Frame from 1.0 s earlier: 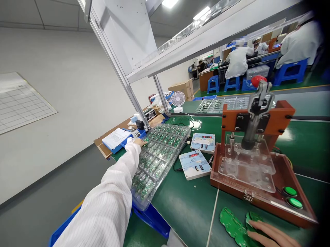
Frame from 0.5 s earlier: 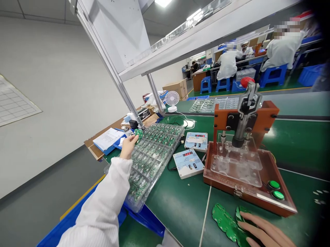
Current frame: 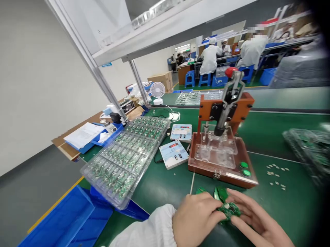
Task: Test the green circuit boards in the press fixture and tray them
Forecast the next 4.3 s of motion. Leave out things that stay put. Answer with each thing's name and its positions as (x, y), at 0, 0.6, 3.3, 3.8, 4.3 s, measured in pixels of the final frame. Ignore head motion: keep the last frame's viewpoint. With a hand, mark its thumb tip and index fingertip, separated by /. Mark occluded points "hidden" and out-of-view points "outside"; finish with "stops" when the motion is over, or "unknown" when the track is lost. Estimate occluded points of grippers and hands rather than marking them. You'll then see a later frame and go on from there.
green circuit board: hidden hidden hidden (119, 137) (218, 219)
left hand: (225, 216)/(223, 219) (192, 180)/(193, 181) unknown
right hand: (232, 215)/(227, 195) (247, 204)/(239, 199) unknown

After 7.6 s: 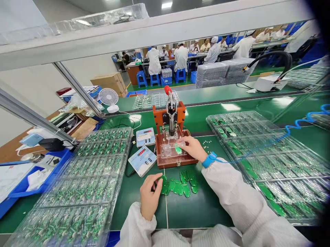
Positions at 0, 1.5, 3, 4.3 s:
red-handled press lever: (168, 90) (168, 90) (173, 124) (174, 125)
green circuit board: (163, 181) (168, 151) stops
left hand: (160, 180)/(162, 175) (166, 148)/(167, 145) (165, 173)/(172, 172) (150, 164)/(148, 140)
right hand: (178, 144)/(177, 145) (178, 145)/(176, 142) (175, 141)/(169, 133) (173, 144)/(171, 133)

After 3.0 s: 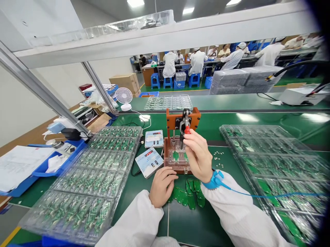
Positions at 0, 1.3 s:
left hand: (171, 178)/(178, 178) (156, 166)/(156, 142)

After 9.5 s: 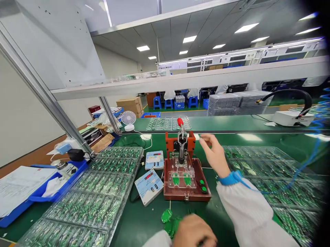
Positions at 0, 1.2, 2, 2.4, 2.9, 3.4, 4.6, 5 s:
green circuit board: (188, 180) (203, 219) (272, 190) (261, 181) hidden hidden hidden hidden
green circuit board: (176, 180) (199, 209) (276, 194) (269, 190) hidden hidden hidden hidden
green circuit board: hidden hidden hidden hidden (174, 214) (168, 211) (174, 182) (177, 179)
green circuit board: hidden hidden hidden hidden (202, 215) (201, 214) (188, 179) (188, 180)
left hand: (200, 221)/(202, 223) (192, 216)/(192, 205) unknown
right hand: (199, 139)/(198, 138) (203, 217)/(199, 214) (267, 182)/(267, 182) (264, 175)/(268, 178) (208, 224)/(205, 218) (201, 221)/(199, 211) (189, 183)/(186, 178) (189, 184)/(186, 179)

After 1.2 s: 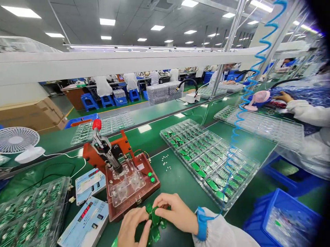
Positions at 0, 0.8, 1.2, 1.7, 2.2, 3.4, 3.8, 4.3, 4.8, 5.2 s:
green circuit board: (156, 215) (193, 151) (187, 149) hidden hidden hidden hidden hidden hidden hidden
green circuit board: (150, 210) (195, 153) (191, 152) hidden hidden hidden hidden hidden hidden hidden
green circuit board: hidden hidden hidden (124, 244) (121, 241) (118, 202) (123, 194) (121, 196) stops
green circuit board: hidden hidden hidden (156, 209) (156, 208) (136, 184) (136, 185) stops
right hand: (155, 214)/(152, 213) (190, 148)/(190, 147) (187, 144)/(189, 144) (162, 214)/(159, 209) (157, 215)/(154, 206) (137, 189)/(133, 185) (137, 190)/(133, 186) (139, 182)/(135, 180) (94, 114)/(100, 125) (84, 113)/(90, 128)

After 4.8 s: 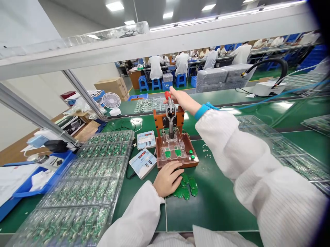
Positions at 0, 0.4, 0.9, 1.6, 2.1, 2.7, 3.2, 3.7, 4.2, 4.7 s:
red-handled press lever: (168, 95) (168, 95) (170, 99) (176, 129) (172, 127) stops
left hand: (179, 176)/(184, 170) (169, 164)/(169, 154) (178, 178)/(182, 173) (182, 181)/(186, 177) (182, 180)/(185, 177) (182, 175)/(186, 176) (153, 161)/(153, 150) (150, 166)/(150, 144) (148, 166)/(147, 143) unknown
right hand: (168, 85)/(166, 95) (161, 83)/(161, 96) (167, 84)/(158, 83) (178, 135)/(168, 128) (177, 142)/(168, 137) (174, 144)/(168, 136) stops

